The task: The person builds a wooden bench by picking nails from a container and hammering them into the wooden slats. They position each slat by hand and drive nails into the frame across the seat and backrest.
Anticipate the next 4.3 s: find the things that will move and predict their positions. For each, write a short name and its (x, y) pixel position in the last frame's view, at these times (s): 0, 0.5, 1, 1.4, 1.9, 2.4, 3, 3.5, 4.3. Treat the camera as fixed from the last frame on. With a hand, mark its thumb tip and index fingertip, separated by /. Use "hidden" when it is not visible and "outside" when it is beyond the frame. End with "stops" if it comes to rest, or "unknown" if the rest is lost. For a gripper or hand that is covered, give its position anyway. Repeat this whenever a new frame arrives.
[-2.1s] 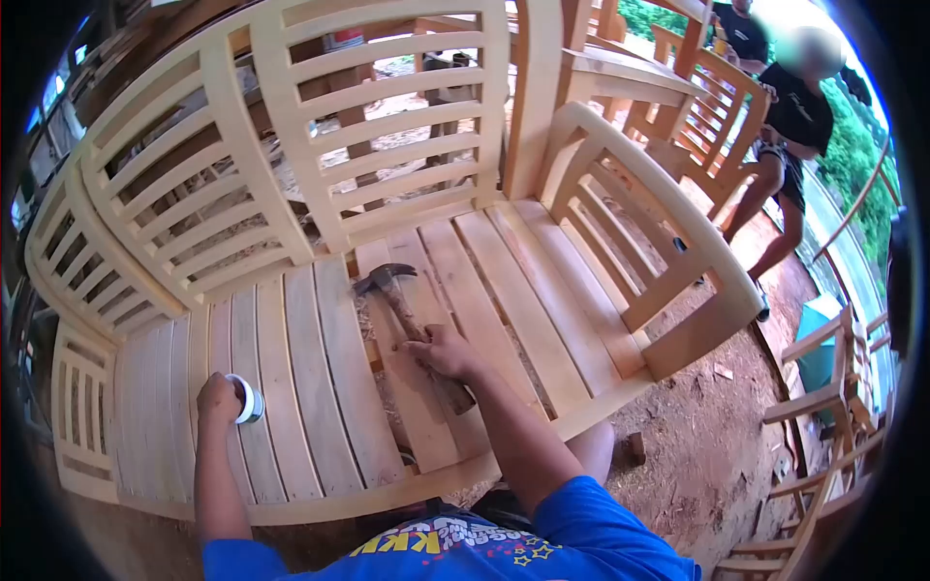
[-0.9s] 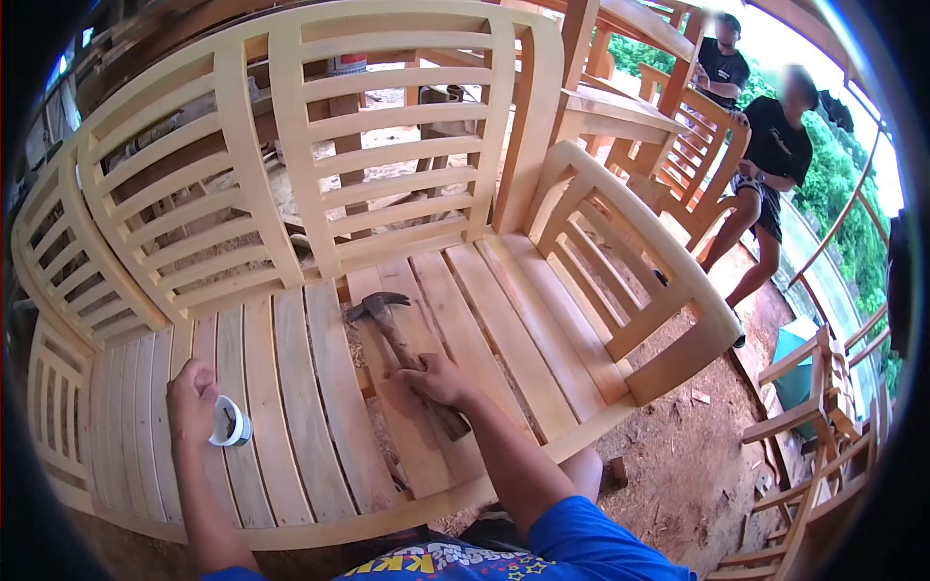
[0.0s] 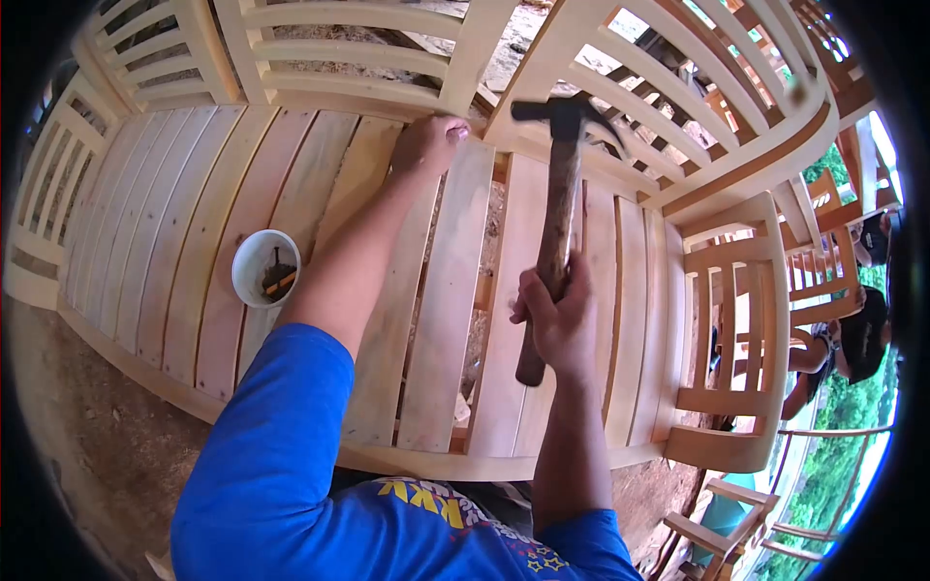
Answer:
claw hammer with wooden handle: (558, 218) (525, 186) (513, 175) (629, 148) (541, 168) (496, 209) (512, 171) (533, 152) (490, 221)
left hand: (462, 130)/(464, 129) (466, 133)/(462, 131) (403, 113)/(406, 109) (404, 110)/(405, 104) (406, 109)/(408, 102) (410, 116)/(409, 109) (408, 112)/(406, 103) (407, 112)/(403, 104) (406, 117)/(398, 111)
right hand: (531, 264)/(538, 271) (506, 215)/(521, 225) (498, 205)/(516, 212) (542, 192)/(554, 200) (505, 210)/(520, 218) (487, 227)/(502, 243) (493, 197)/(508, 212) (501, 191)/(514, 196) (471, 234)/(489, 247)

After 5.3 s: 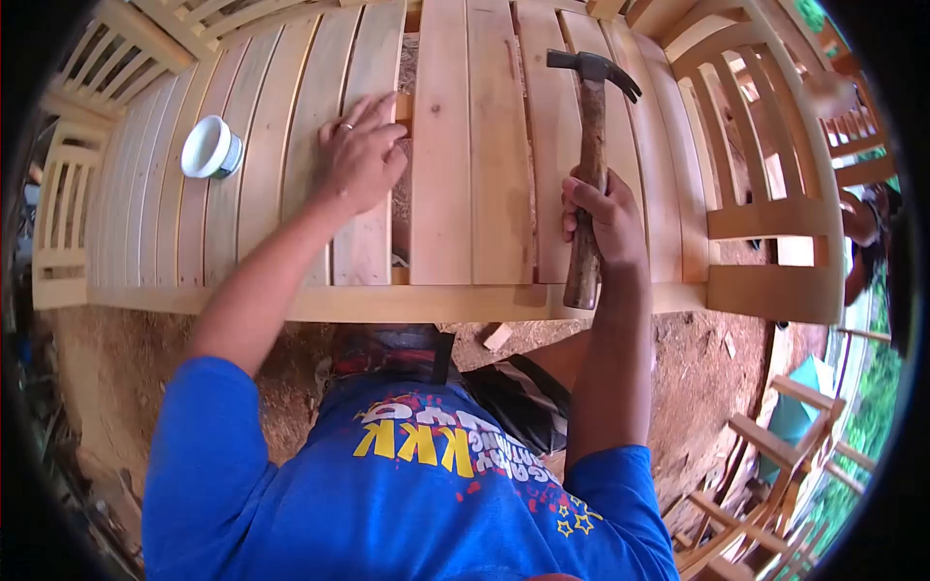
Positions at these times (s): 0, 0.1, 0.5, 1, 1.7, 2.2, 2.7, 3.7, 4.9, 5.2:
claw hammer with wooden handle: (591, 167) (594, 166) (603, 182) (590, 181) (593, 182) (599, 186) (588, 184) (573, 176) (564, 168) (565, 172)
pinkish wooden seat slat: (440, 131) (440, 131) (440, 131) (440, 131) (440, 131) (440, 131) (446, 127) (430, 131) (422, 138) (422, 138)
left hand: (391, 155)/(397, 138) (389, 151)/(392, 138) (384, 150)/(387, 135) (393, 139)/(389, 132) (415, 137)/(400, 138) (416, 136)/(400, 133) (451, 145)/(404, 114) (459, 142)/(414, 103) (231, 133)/(223, 129) (229, 135)/(222, 129)
right hand: (566, 184)/(574, 187) (568, 183)/(573, 187) (573, 189)/(567, 185) (568, 199)/(563, 189) (568, 207)/(563, 188) (573, 208)/(565, 183) (569, 202)/(566, 196) (562, 201)/(560, 180) (550, 200)/(552, 174) (553, 197)/(555, 177)

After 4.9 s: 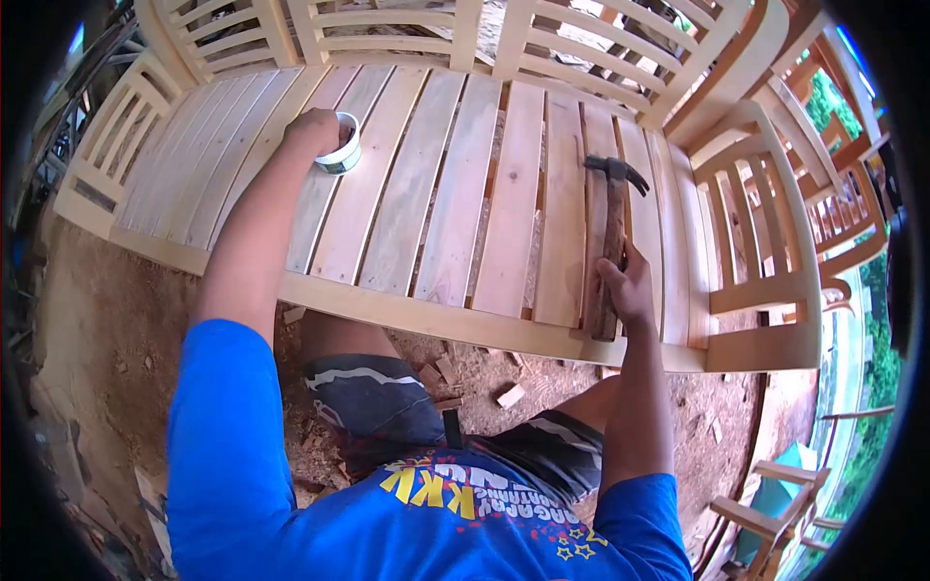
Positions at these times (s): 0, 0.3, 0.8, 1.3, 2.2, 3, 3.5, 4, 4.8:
claw hammer with wooden handle: (615, 240) (615, 242) (615, 245) (611, 255) (611, 255) (626, 244) (624, 327) (615, 339) (594, 369)
small metal nail: hidden hidden hidden (515, 261) (520, 297) (514, 300) stops
left hand: (336, 140)/(325, 133) (335, 140)/(327, 132) (353, 115)/(357, 112) (512, 243)/(511, 240) (517, 308)/(518, 299) (509, 298)/(512, 292) (512, 300)/(510, 294) (513, 303)/(513, 300) (536, 268)/(523, 261)
right hand: (601, 262)/(601, 246) (603, 261)/(604, 248) (602, 263)/(603, 249) (518, 278)/(526, 275) (530, 308)/(531, 298) (612, 254)/(616, 250) (605, 351)/(621, 306) (588, 388)/(617, 329) (578, 375)/(604, 340)

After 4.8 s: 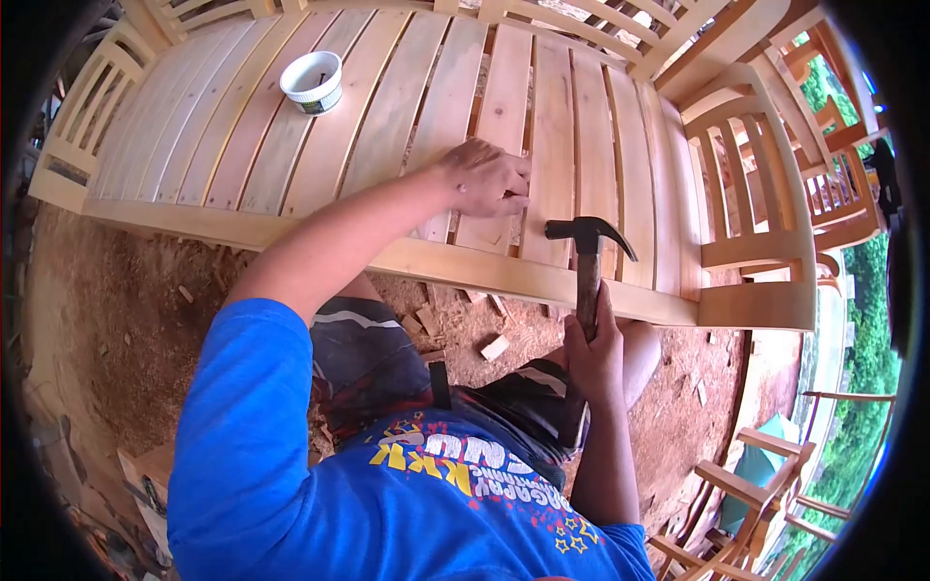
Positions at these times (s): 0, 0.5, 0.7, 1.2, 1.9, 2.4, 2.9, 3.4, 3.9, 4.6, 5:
claw hammer with wooden handle: (587, 312) (587, 315) (587, 316) (550, 328) (542, 336) (581, 311) (696, 259) (756, 305) (651, 298) (598, 299) (560, 331)
right hand: (570, 319)/(596, 283) (572, 316)/(602, 285) (570, 318)/(598, 284) (533, 335)/(559, 291) (526, 333)/(557, 294) (561, 335)/(603, 277) (635, 302)/(687, 243) (669, 313)/(703, 258) (591, 323)/(624, 265) (567, 322)/(615, 264) (551, 342)/(575, 293)

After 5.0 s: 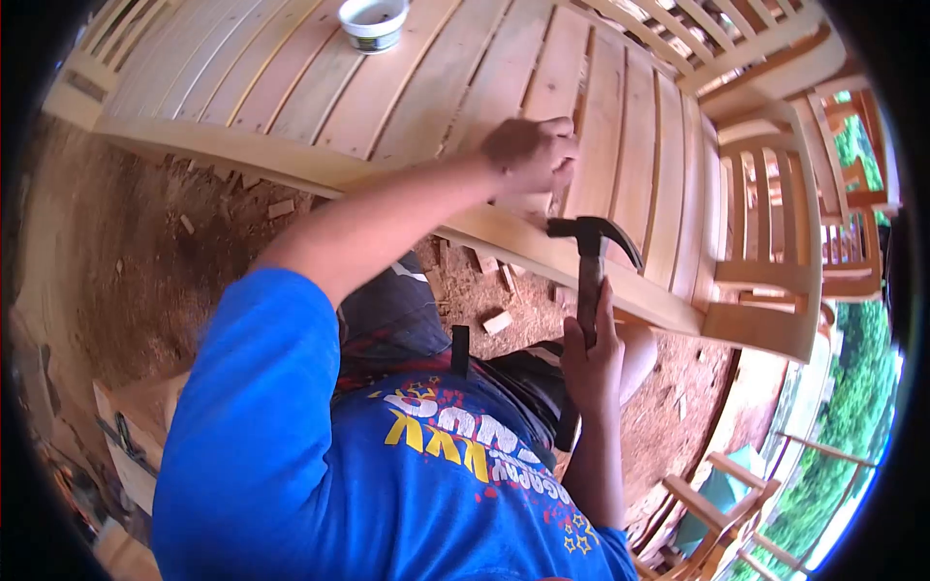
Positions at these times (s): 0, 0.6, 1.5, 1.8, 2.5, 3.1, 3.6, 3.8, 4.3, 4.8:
claw hammer with wooden handle: (587, 312) (591, 311) (605, 304) (613, 306) (646, 350) (669, 330) (672, 315) (681, 307) (707, 304) (651, 326)
small metal nail: hidden (536, 330) (568, 315) (579, 318) (600, 238) stops
left hand: (571, 162)/(561, 162) (564, 291)/(570, 282) (564, 309)/(566, 307) (571, 321)/(574, 316) (595, 234)/(595, 229) (594, 233)/(595, 229) (595, 235)/(595, 230) (592, 237)/(596, 230) (593, 238)/(595, 230) (604, 211)/(605, 205)
right hand: (573, 323)/(605, 278) (548, 335)/(561, 327) (573, 326)/(580, 321) (583, 328)/(592, 318) (622, 358)/(628, 348) (644, 346)/(678, 308) (653, 329)/(690, 278) (662, 325)/(699, 275) (682, 319)/(729, 269) (651, 305)/(671, 283)

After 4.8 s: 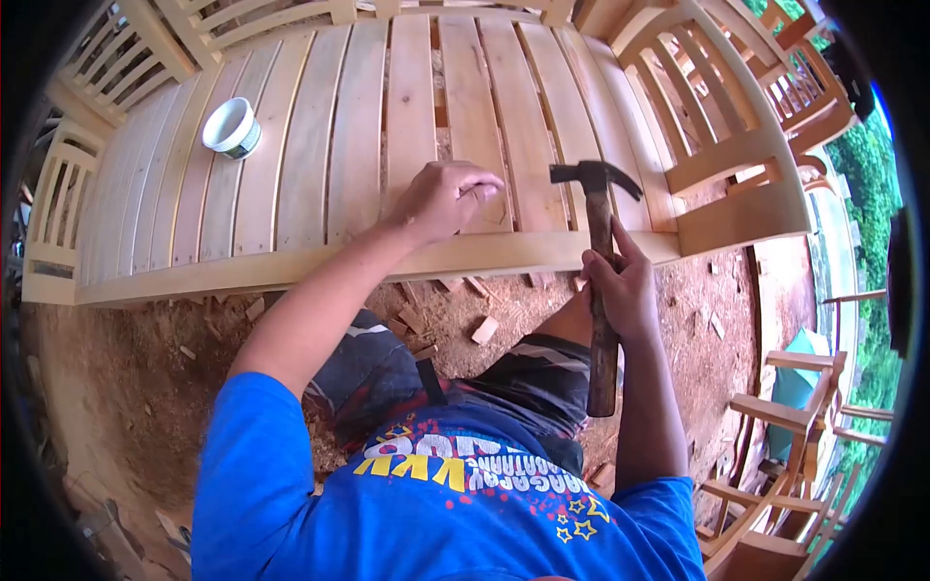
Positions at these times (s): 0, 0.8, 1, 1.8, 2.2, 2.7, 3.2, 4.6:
claw hammer with wooden handle: (603, 276) (593, 235) (593, 235) (593, 235) (593, 235) (593, 235) (593, 235) (607, 255)
left hand: (490, 190)/(493, 183) (460, 151)/(441, 134) (459, 150)/(442, 125) (501, 147)/(495, 140) (499, 146)/(491, 142) (496, 151)/(490, 148) stops
right hand: (587, 256)/(607, 222) (500, 224)/(501, 213) (498, 222)/(499, 214) (498, 221)/(502, 214) (497, 223)/(501, 214) (493, 225)/(497, 216) (495, 224)/(498, 216) (594, 265)/(610, 235)

